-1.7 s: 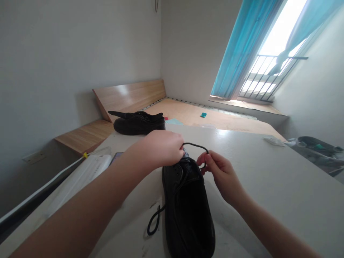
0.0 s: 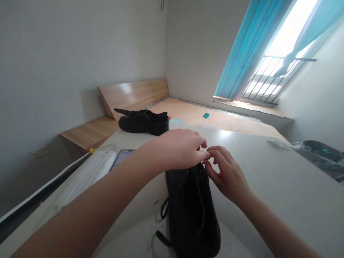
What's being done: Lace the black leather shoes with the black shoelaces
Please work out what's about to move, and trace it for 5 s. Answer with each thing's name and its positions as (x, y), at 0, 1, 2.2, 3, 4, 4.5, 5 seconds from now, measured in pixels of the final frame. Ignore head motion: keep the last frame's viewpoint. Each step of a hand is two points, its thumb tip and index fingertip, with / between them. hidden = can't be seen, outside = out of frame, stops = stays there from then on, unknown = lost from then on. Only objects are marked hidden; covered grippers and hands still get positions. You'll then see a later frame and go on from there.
black leather shoe: (192, 204) (193, 203) (192, 201) (192, 202) (192, 201) (193, 211) (195, 225)
black shoelace: (198, 186) (195, 182) (206, 132) (194, 159) (211, 144) (238, 154) (285, 172)
left hand: (211, 156)/(204, 158) (196, 164)/(196, 164) (200, 122)/(185, 136) (192, 158)/(190, 157) (212, 119)/(224, 123) unknown
right hand: (205, 162)/(203, 162) (208, 160)/(210, 156) (218, 148)/(217, 160) (198, 159)/(193, 159) (203, 157)/(198, 159) unknown

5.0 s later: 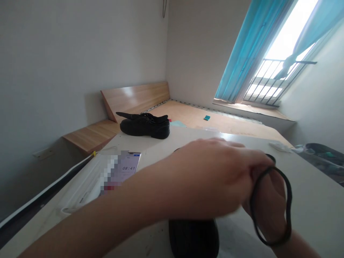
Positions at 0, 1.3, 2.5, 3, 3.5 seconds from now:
black leather shoe: (193, 228) (192, 204) (192, 204) (192, 207) (193, 208)
black shoelace: (279, 176) (210, 168) (208, 172) (225, 183) (213, 178)
left hand: (239, 174)/(267, 171) (181, 159)/(181, 163) (181, 147)/(176, 151) (207, 168)/(205, 158) (188, 182)/(187, 178)
right hand: (260, 157)/(242, 169) (205, 161)/(208, 170) (207, 166)/(197, 160) (213, 158)/(210, 166) (220, 182)/(205, 164)

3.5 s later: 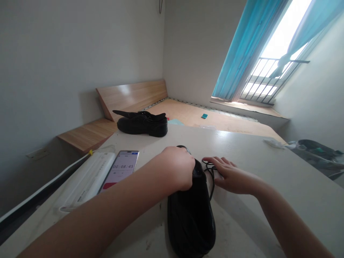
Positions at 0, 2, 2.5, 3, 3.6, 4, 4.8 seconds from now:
black leather shoe: (191, 203) (192, 211) (192, 204) (192, 204) (192, 205) (190, 208) (190, 211)
black shoelace: (210, 174) (209, 161) stops
black insole: hidden (193, 168) (241, 183) (282, 146) (194, 182) (190, 177) (193, 180)
left hand: (186, 178)/(186, 175) (178, 175)/(182, 173) (181, 181)/(194, 162) (185, 189)/(197, 171) (182, 189)/(188, 179) (176, 177)/(177, 176) (184, 175)/(175, 174)
right hand: (217, 178)/(203, 161) (179, 189)/(176, 187) (240, 155)/(231, 166) (300, 161)/(287, 149) (196, 189)/(194, 182) (194, 196)/(183, 175) (220, 195)/(190, 185)

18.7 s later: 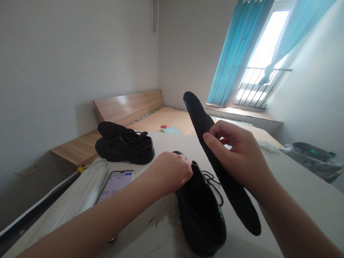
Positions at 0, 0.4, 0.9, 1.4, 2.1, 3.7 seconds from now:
black leather shoe: (199, 204) (221, 218) (223, 226) (219, 225) (217, 236) (218, 230)
black insole: (218, 158) (243, 174) (241, 211) hidden hidden hidden
left hand: (188, 168)/(183, 172) (200, 173)/(201, 171) (199, 199)/(201, 172) (194, 208)/(199, 168) (192, 208)/(199, 169) (193, 210)/(199, 169)
right hand: (206, 136)/(212, 144) (223, 148)/(229, 157) (267, 224)/(253, 208) unknown

